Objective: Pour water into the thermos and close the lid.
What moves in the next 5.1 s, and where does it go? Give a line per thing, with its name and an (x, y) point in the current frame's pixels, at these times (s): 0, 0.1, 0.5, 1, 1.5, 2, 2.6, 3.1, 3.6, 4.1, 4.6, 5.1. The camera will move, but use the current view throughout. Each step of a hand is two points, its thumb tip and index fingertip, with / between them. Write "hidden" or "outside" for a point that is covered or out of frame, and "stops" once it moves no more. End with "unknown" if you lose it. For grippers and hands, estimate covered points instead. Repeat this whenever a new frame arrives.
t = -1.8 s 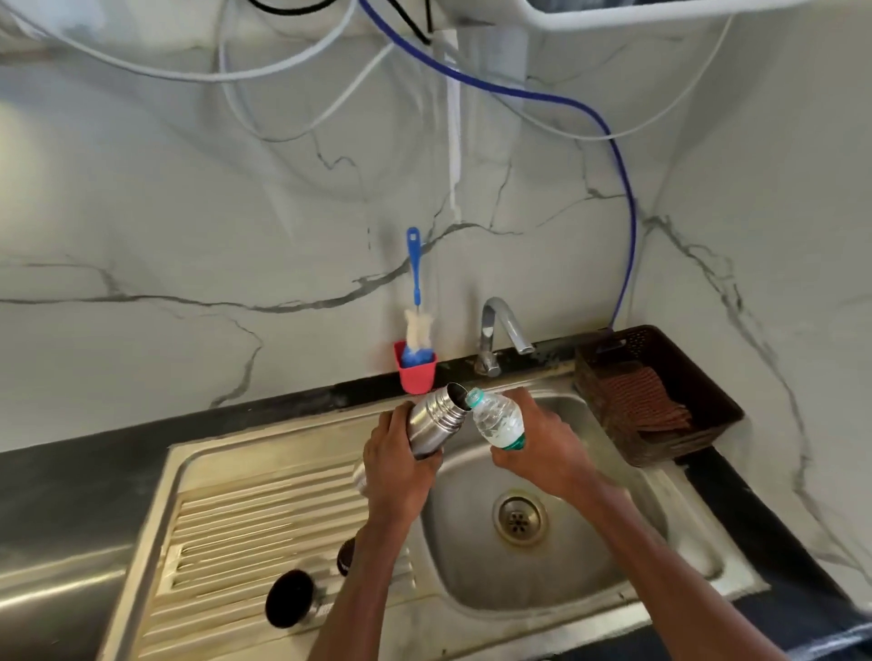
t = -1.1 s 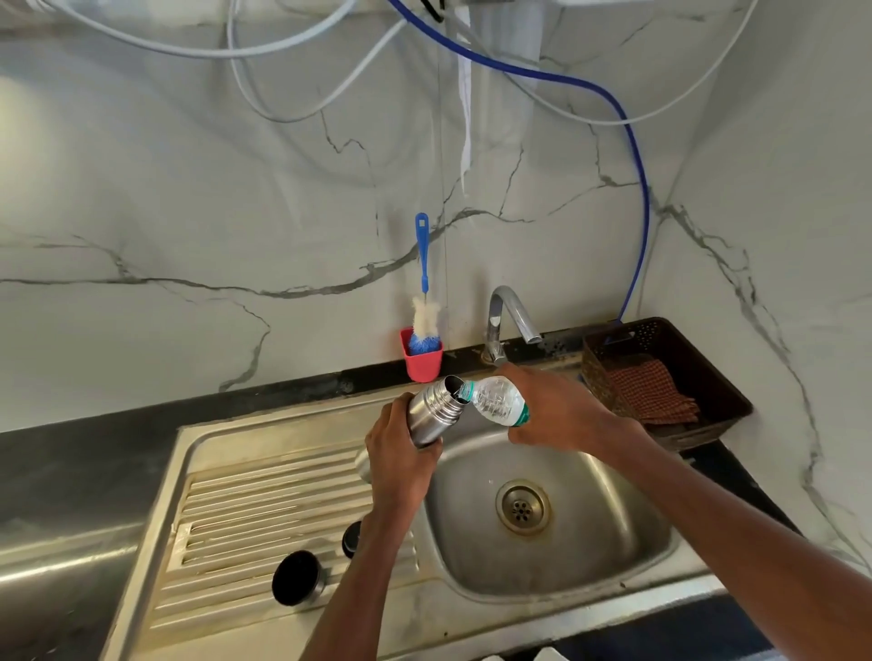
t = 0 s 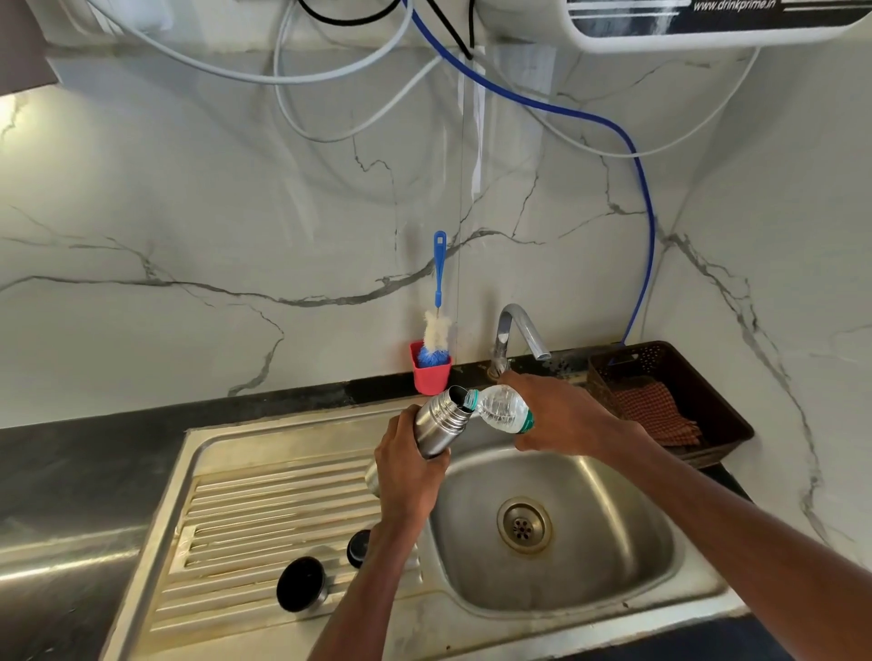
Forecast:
clear plastic water bottle with green label: (526, 416) (526, 416) (530, 413) (529, 415) (528, 411) (531, 407) (531, 407) (538, 397) (541, 396) (542, 387) stops
left hand: (450, 455)/(422, 408) (450, 456)/(421, 409) (452, 457)/(422, 411) (447, 459)/(420, 415) (450, 458)/(422, 413) (453, 458)/(424, 412) (450, 461)/(422, 414) (449, 464)/(426, 424) stops
right hand: (512, 441)/(499, 381) (511, 442)/(499, 381) (512, 438)/(499, 377) (509, 441)/(494, 376) (510, 436)/(493, 375) (511, 437)/(495, 379) (515, 435)/(494, 375) (520, 423)/(499, 366) (521, 419)/(500, 363) (524, 411)/(501, 357) stops

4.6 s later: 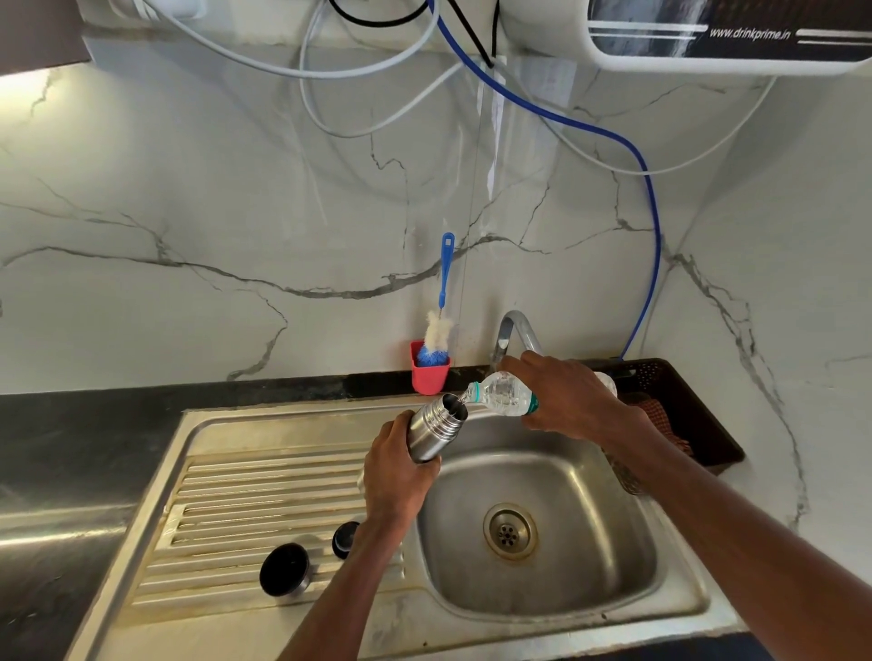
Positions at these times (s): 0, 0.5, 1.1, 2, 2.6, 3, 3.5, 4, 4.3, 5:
clear plastic water bottle with green label: (538, 393) (538, 391) (545, 389) (554, 387) (556, 385) (560, 385) (558, 388) (557, 384) stops
right hand: (519, 416)/(500, 362) (519, 416)/(499, 360) (525, 416)/(505, 359) (533, 415)/(511, 355) (536, 412)/(514, 355) (540, 411)/(517, 356) (538, 414)/(514, 359) (538, 408)/(513, 356) stops

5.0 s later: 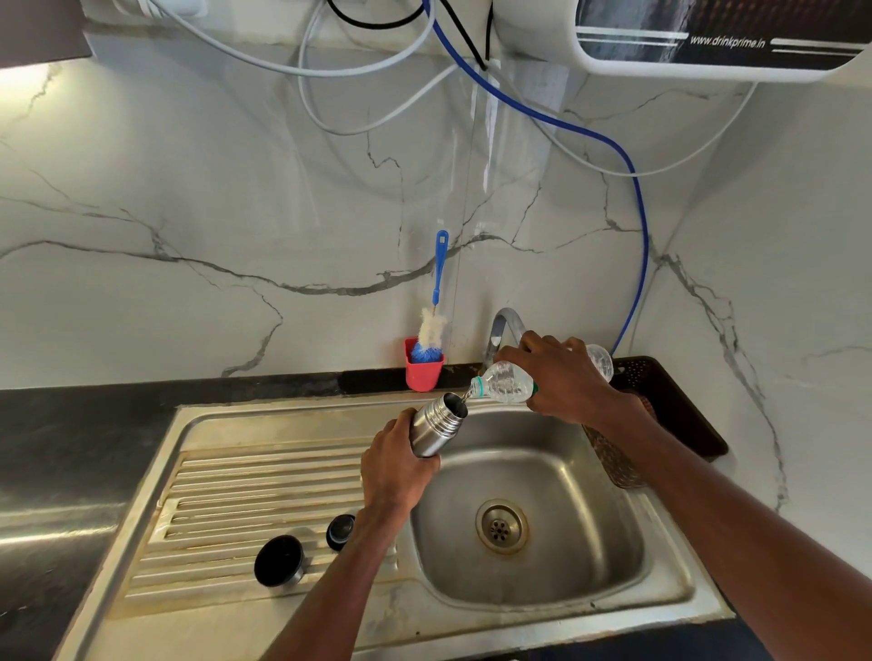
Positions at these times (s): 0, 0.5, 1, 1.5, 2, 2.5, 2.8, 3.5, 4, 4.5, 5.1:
stainless steel thermos: (418, 440) (427, 423) (429, 397) (428, 384) (428, 391) (428, 397) (432, 400) (434, 403) (433, 405) (430, 406) (395, 409)
clear plastic water bottle with green label: (542, 376) (545, 364) (554, 333) (550, 315) (551, 314) (555, 312) (561, 311) (565, 301) (557, 289) (530, 309) (467, 278)
left hand: (442, 458)/(420, 418) (451, 440)/(427, 404) (450, 414)/(427, 379) (451, 402)/(421, 367) (450, 408)/(423, 375) (449, 414)/(424, 379) (452, 417)/(426, 381) (455, 421)/(427, 389) (455, 423)/(427, 389) (451, 423)/(423, 391) (419, 427)/(390, 401)
right hand: (532, 398)/(500, 353) (533, 388)/(501, 344) (534, 361)/(508, 310) (534, 345)/(502, 286) (537, 342)/(501, 287) (544, 343)/(502, 284) (550, 340)/(506, 284) (563, 330)/(510, 278) (562, 325)/(501, 278) (541, 332)/(483, 294) (483, 310)/(426, 295)

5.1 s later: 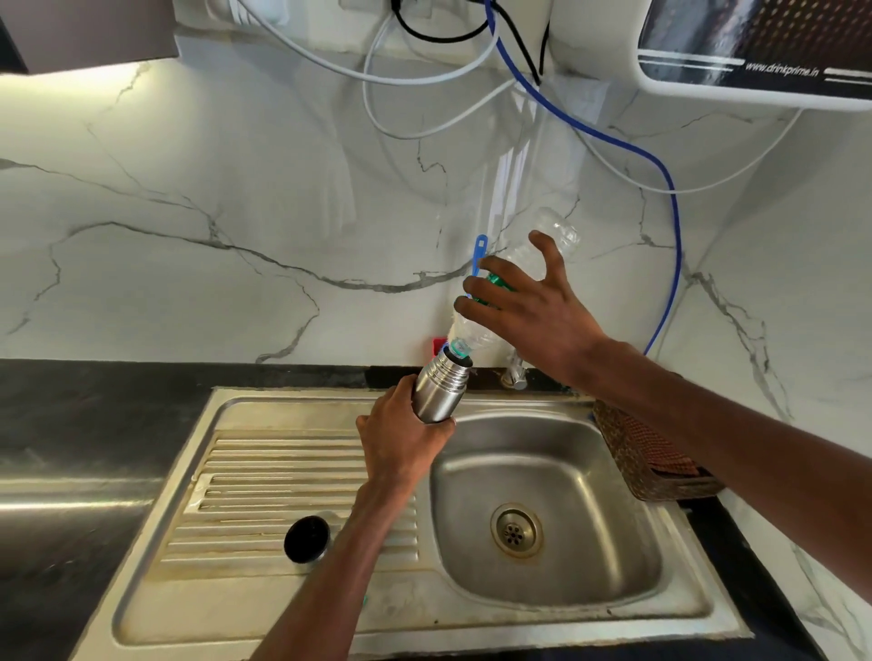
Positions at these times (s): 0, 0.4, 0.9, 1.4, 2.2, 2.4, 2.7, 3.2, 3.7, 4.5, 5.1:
stainless steel thermos: (429, 402) (404, 405) (315, 419) (200, 482) (218, 487) stops
clear plastic water bottle with green label: (512, 279) (478, 279) (395, 396) (292, 455) (295, 486) (302, 489) (353, 462) (418, 464) (443, 445) (471, 433) (467, 401)
small teal bottle cap: hidden (354, 598) (354, 598) (354, 598) (354, 598) (354, 598) (354, 598) (361, 588) (381, 400) (432, 391) (411, 353)
left hand: (452, 420)/(426, 393) (429, 423)/(401, 393) (346, 425)/(308, 403) (233, 482)/(187, 471) (250, 495)/(199, 471) (247, 491)/(176, 470) (232, 515)/(223, 509) (368, 591)/(363, 577) (377, 411)/(368, 404) (428, 398)/(421, 391) (407, 362)/(402, 357)
right hand: (525, 311)/(472, 293) (500, 320)/(438, 290) (372, 395)/(399, 359) (272, 461)/(305, 414) (276, 496)/(310, 442) (281, 499)/(315, 444) (336, 468)/(372, 426) (397, 465)/(424, 431) (416, 453)/(441, 410) (443, 456)/(466, 404) (498, 423)/(500, 406)

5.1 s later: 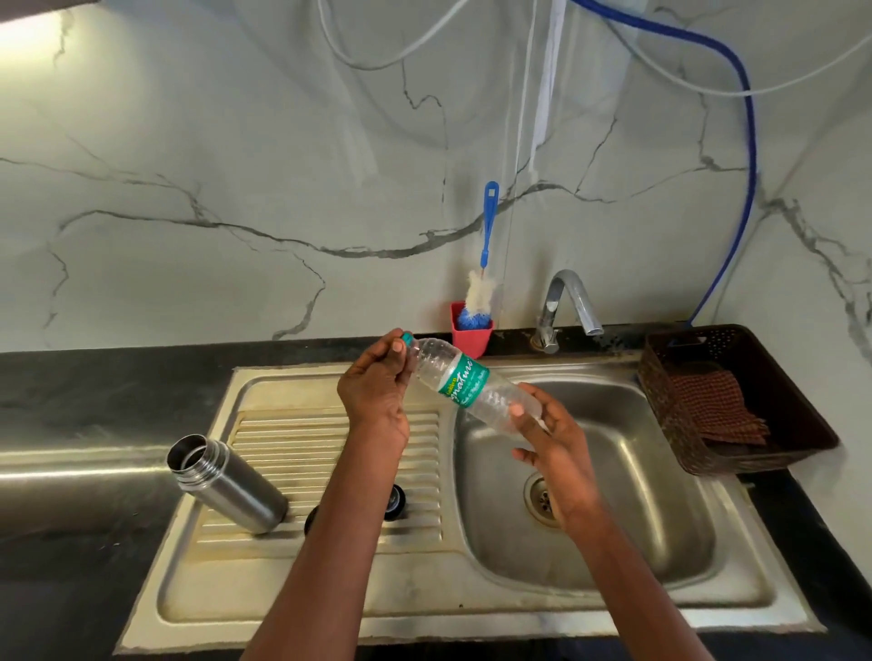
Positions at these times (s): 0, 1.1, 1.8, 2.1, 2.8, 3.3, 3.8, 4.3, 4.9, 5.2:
stainless steel thermos: (230, 487) (230, 487) (230, 487) (230, 487) (230, 487) (230, 487) (229, 485) (237, 448) (410, 404) (460, 410)
clear plastic water bottle with green label: (477, 388) (426, 427) (412, 316) stops
small teal bottle cap: (407, 339) (403, 357) (414, 283) stops
black thermos screw stopper: (394, 502) (394, 502) (394, 502) (394, 502) (394, 502) (387, 472) (312, 445) (393, 402) (507, 349) (498, 342)
left hand: (408, 345)/(402, 339) (398, 365)/(399, 355) (380, 429)/(362, 394) (379, 426)/(363, 394) (371, 421)/(364, 408) (280, 504)/(293, 513) (253, 501)/(193, 479) (269, 456)/(219, 433) (443, 418)/(407, 397) (491, 423)/(456, 400)
right hand: (515, 410)/(520, 388) (434, 465)/(436, 439) (402, 339)/(429, 325) (403, 339)/(438, 322) (369, 523)/(385, 459) (372, 495)/(378, 458) (294, 464)/(313, 423) (381, 417)/(386, 372) (498, 368)/(515, 324) (507, 364)/(506, 313)

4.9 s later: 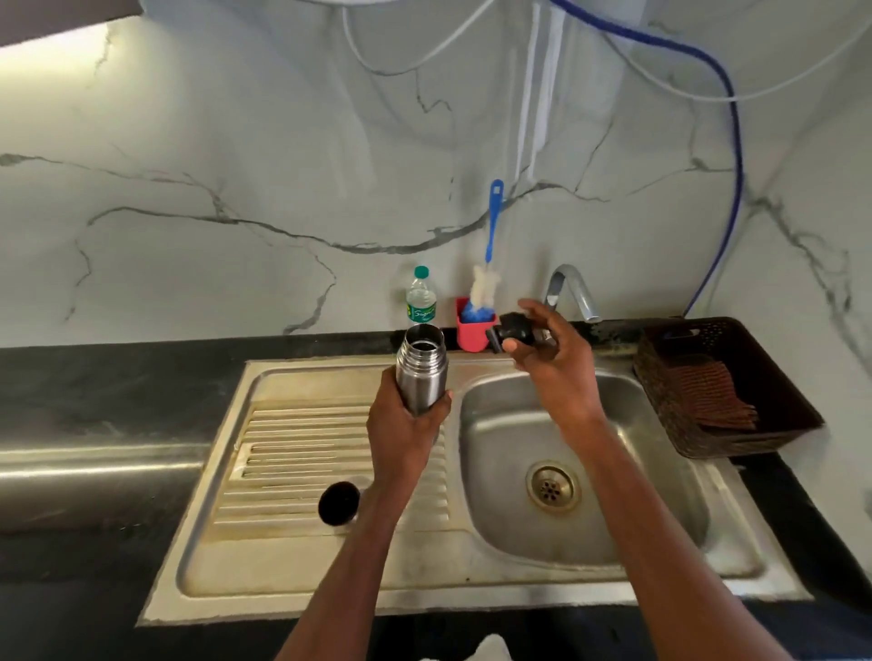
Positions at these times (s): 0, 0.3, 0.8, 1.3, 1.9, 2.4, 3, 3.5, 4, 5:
stainless steel thermos: (420, 386) (466, 392) (475, 395) (476, 397) (481, 401) (484, 403) (479, 411) (468, 431) (470, 433) (256, 454)
black thermos screw stopper: (511, 331) (504, 324) (508, 342) (513, 340) (520, 345) (525, 352) (518, 361) (513, 379) (524, 379) (254, 387)
left hand: (452, 397)/(417, 378) (496, 402)/(463, 382) (507, 404)/(475, 376) (507, 407)/(475, 379) (511, 413)/(481, 385) (512, 416)/(483, 386) (509, 425)/(481, 391) (497, 448)/(472, 412) (496, 454)/(468, 411) (287, 455)/(242, 440)
right hand: (504, 348)/(519, 307) (512, 343)/(510, 296) (515, 364)/(503, 319) (503, 361)/(506, 311) (507, 353)/(510, 316) (504, 366)/(507, 326) (498, 375)/(504, 336) (477, 377)/(486, 359) (497, 361)/(522, 387) (318, 538)/(327, 465)

